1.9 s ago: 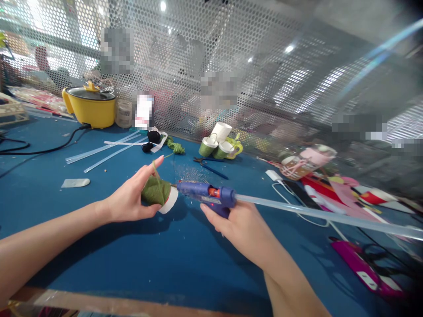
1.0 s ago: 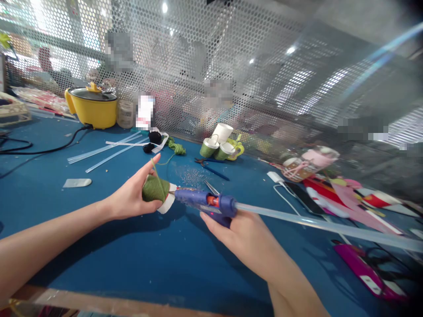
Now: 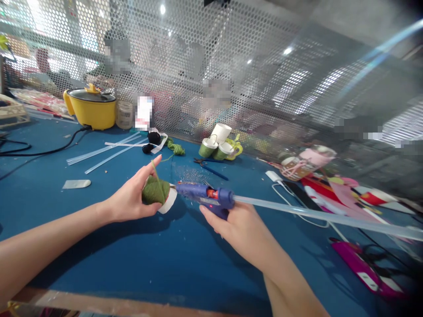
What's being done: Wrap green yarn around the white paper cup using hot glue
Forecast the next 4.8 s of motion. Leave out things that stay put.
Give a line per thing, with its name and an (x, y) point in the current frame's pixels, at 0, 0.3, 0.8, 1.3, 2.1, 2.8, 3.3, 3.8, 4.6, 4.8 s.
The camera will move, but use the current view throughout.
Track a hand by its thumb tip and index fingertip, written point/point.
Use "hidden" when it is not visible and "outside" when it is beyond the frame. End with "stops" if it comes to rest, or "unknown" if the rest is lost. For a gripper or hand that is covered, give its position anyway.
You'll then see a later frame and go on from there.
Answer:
white paper cup wrapped in green yarn: (159, 193) (159, 193) (159, 192) (158, 191) (160, 197) (163, 203) (165, 204) (167, 199) (164, 203) (164, 204)
blue hot glue gun: (208, 195) (206, 192) (219, 172) (220, 177) (223, 182) stops
green yarn: (156, 169) (156, 170) (154, 169) (155, 167) (175, 172) stops
left hand: (158, 202)/(160, 155) (158, 204)/(162, 157) (158, 200)/(159, 156) (158, 198)/(158, 155) (161, 204)/(161, 159) (162, 210)/(168, 189) (162, 211)/(170, 191) (167, 210)/(169, 184) (167, 213)/(166, 192) (167, 213)/(167, 192)
right hand: (202, 205)/(209, 220) (200, 201)/(202, 210) (208, 180)/(211, 184) (217, 172)/(223, 188) (172, 179)/(173, 184) (170, 178)/(183, 185) (168, 180)/(181, 187) (169, 176)/(179, 183) (165, 181)/(177, 188) (165, 181)/(177, 187)

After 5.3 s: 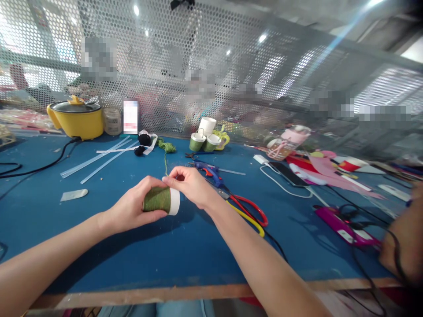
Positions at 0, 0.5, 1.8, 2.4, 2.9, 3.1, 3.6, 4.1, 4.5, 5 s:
white paper cup wrapped in green yarn: (161, 201) (165, 208) (166, 207) (169, 219) (169, 220) (167, 215) (160, 199) (157, 190) (155, 184) (155, 186)
blue hot glue gun: (210, 171) (210, 171) (210, 171) (210, 171) (210, 171) (210, 171) (208, 171) (210, 159) (198, 167) (196, 170)
green yarn: (166, 170) (165, 171) (170, 173) (174, 178) (172, 180) (173, 180) (169, 159) stops
left hand: (163, 209)/(166, 187) (166, 219)/(178, 200) (166, 219)/(177, 201) (168, 233)/(180, 210) (168, 233)/(180, 213) (166, 227)/(177, 207) (161, 208)/(166, 188) (158, 199)/(162, 181) (155, 192)/(159, 178) (155, 193)/(159, 178)
right hand: (159, 179)/(169, 184) (160, 174)/(167, 180) (165, 182)/(167, 193) (174, 204)/(176, 201) (168, 201)/(173, 201) (174, 181)/(177, 186) (207, 169)/(208, 167) (204, 168)/(206, 169) (191, 181)/(195, 182) (189, 184)/(199, 191)

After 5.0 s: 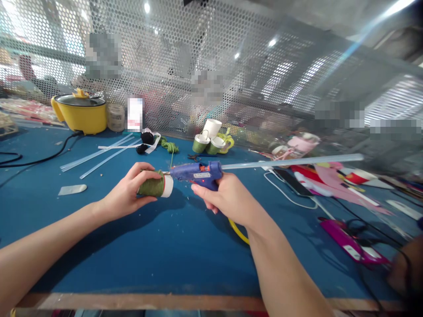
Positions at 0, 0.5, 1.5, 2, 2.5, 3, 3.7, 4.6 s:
blue hot glue gun: (200, 173) (200, 175) (201, 174) (201, 174) (200, 176) (198, 180) (215, 157) (219, 165)
right hand: (192, 187)/(202, 194) (193, 189)/(207, 201) (194, 188)/(208, 201) (194, 188)/(209, 202) (194, 189)/(208, 202) (192, 194)/(204, 203) (210, 160)/(211, 170) (193, 166)/(192, 176)

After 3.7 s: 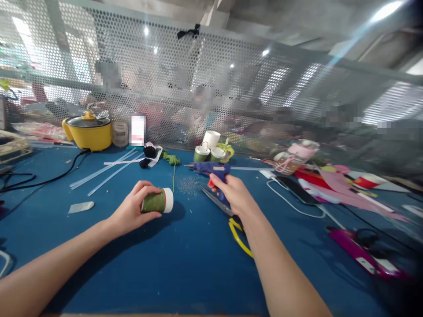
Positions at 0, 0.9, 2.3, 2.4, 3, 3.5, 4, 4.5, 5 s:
white paper cup wrapped in green yarn: (157, 202) (163, 204) (169, 191) (170, 193) (170, 196) (172, 193) (173, 192) (173, 190) (169, 190)
green yarn: (174, 175) (174, 175) (177, 168) stops
left hand: (159, 210)/(161, 192) (162, 214)/(167, 199) (171, 201)/(173, 182) (172, 203)/(174, 184) (175, 202)/(173, 188) (176, 205)/(174, 184) (174, 205)/(176, 184) (172, 201)/(177, 184) (174, 193)/(167, 180)
right hand: (209, 174)/(211, 183) (193, 180)/(193, 189) (175, 165)/(180, 172) (175, 166)/(179, 173) (177, 163)/(181, 172) (174, 168)/(178, 177) (172, 172)/(177, 180) stops

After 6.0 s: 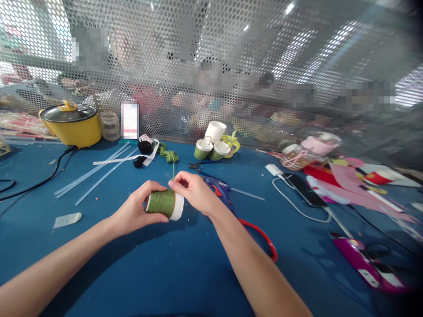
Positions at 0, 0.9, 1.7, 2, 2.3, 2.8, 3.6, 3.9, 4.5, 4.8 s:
white paper cup wrapped in green yarn: (165, 204) (165, 208) (156, 199) (154, 197) stops
blue hot glue gun: (220, 188) (220, 188) (212, 171) (188, 181) (187, 186) (184, 192) (186, 190) (186, 188) (187, 188) (186, 192)
left hand: (168, 217)/(165, 192) (167, 219)/(171, 195) (159, 208)/(160, 187) (157, 204)/(156, 185) (155, 203)/(155, 184) (155, 204)/(155, 184) (155, 207)/(158, 186) stops
right hand: (168, 182)/(176, 189) (204, 168)/(207, 174) (210, 186)/(210, 185) (186, 193)/(185, 192) (185, 198)/(187, 202) (187, 202)/(184, 204) (188, 200)/(188, 203) (189, 198)/(189, 203) (189, 198)/(189, 202) (189, 202)/(188, 205)

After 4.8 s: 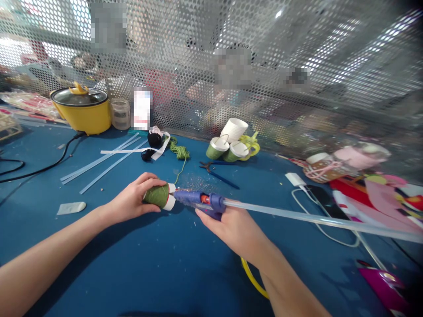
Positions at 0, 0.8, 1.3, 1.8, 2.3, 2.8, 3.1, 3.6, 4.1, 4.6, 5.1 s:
white paper cup wrapped in green yarn: (160, 195) (161, 198) (163, 201) (159, 194) (159, 194) (163, 200) (162, 196) (159, 189) (159, 190) (160, 190) (173, 210)
blue hot glue gun: (202, 201) (204, 196) (202, 193) (202, 201) (202, 201) (201, 192) (211, 185) (221, 179) (224, 175) (221, 178) (225, 185)
left hand: (160, 206)/(166, 185) (160, 207)/(168, 185) (160, 208)/(169, 190) (161, 206)/(164, 183) (161, 205)/(163, 183) (160, 208)/(168, 188) (161, 206)/(166, 185) (161, 200)/(160, 177) (161, 201)/(161, 178) (161, 201)/(162, 178) (162, 219)/(179, 204)
right hand: (200, 208)/(198, 209) (202, 205)/(202, 211) (199, 202)/(199, 209) (200, 209)/(196, 208) (200, 209)/(197, 209) (197, 201)/(197, 205) (204, 194)/(207, 198) (217, 182)/(219, 194) (225, 177)/(225, 186) (222, 181)/(225, 189) (178, 175)/(167, 195)

